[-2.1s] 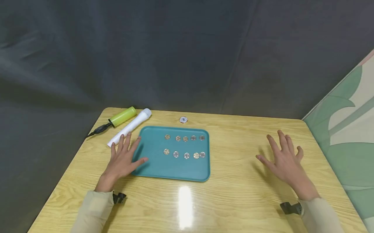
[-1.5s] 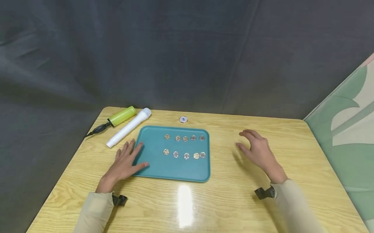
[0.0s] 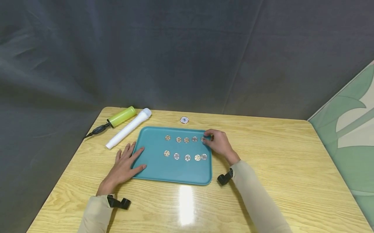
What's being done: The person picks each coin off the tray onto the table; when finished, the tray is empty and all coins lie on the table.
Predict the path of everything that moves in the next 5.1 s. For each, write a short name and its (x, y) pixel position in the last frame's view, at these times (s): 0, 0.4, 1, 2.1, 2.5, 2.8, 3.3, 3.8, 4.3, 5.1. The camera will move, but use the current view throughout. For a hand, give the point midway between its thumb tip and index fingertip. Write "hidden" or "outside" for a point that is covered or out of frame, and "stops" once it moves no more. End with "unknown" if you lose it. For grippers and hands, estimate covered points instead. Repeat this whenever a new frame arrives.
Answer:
silver coin: (203, 140) (203, 139) (203, 140) (204, 140) (205, 139) (208, 138) (214, 138) (218, 138) stops
right hand: (208, 138) (206, 137) (205, 138) (207, 140) (209, 138) (212, 135) (219, 133) (225, 136) stops

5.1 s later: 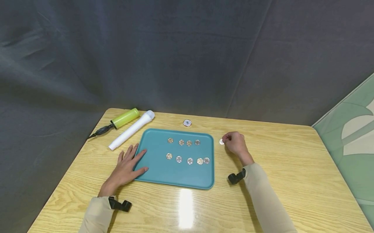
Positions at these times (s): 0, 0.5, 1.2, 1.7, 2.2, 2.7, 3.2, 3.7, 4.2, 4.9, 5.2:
silver coin: (198, 142) (198, 142) (198, 142) (198, 142) (198, 142) (198, 142) (197, 141) (199, 143) (200, 142) (210, 140) (217, 140)
right hand: (228, 140) (227, 138) (212, 135) (203, 139) (200, 141) (198, 140) (198, 141) (201, 140) (205, 139) (215, 137) (223, 137)

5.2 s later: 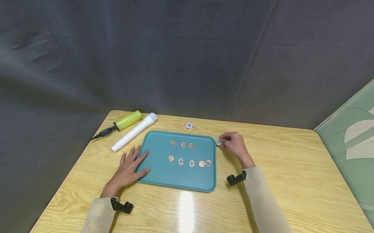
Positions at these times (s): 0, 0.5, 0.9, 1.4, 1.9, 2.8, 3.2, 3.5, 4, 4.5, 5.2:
silver coin: (219, 142) (228, 144) (232, 145) stops
right hand: (224, 140) (234, 141) (238, 143) (239, 143) (239, 144) (238, 137) (226, 135) (218, 136) (206, 139) (198, 143) (192, 144)

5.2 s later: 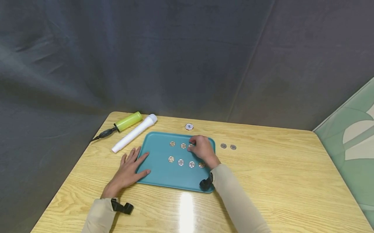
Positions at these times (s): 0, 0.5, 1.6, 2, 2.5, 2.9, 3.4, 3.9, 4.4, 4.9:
pale gold coin: (191, 146) (191, 147) (193, 148) (196, 147) (205, 145) (214, 145) (222, 146) (230, 146) (238, 148) (243, 148)
right hand: (192, 145) (192, 146) (196, 147) (201, 145) (210, 143) (220, 144) (229, 144) (237, 145) (245, 146) (249, 147)

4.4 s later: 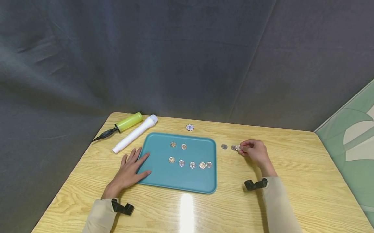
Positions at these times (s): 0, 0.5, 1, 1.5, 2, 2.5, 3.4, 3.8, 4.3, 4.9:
right hand: (245, 146) (249, 147) (249, 148) (250, 145) (243, 139) (227, 138) (207, 140) (202, 143) (195, 144) (188, 145)

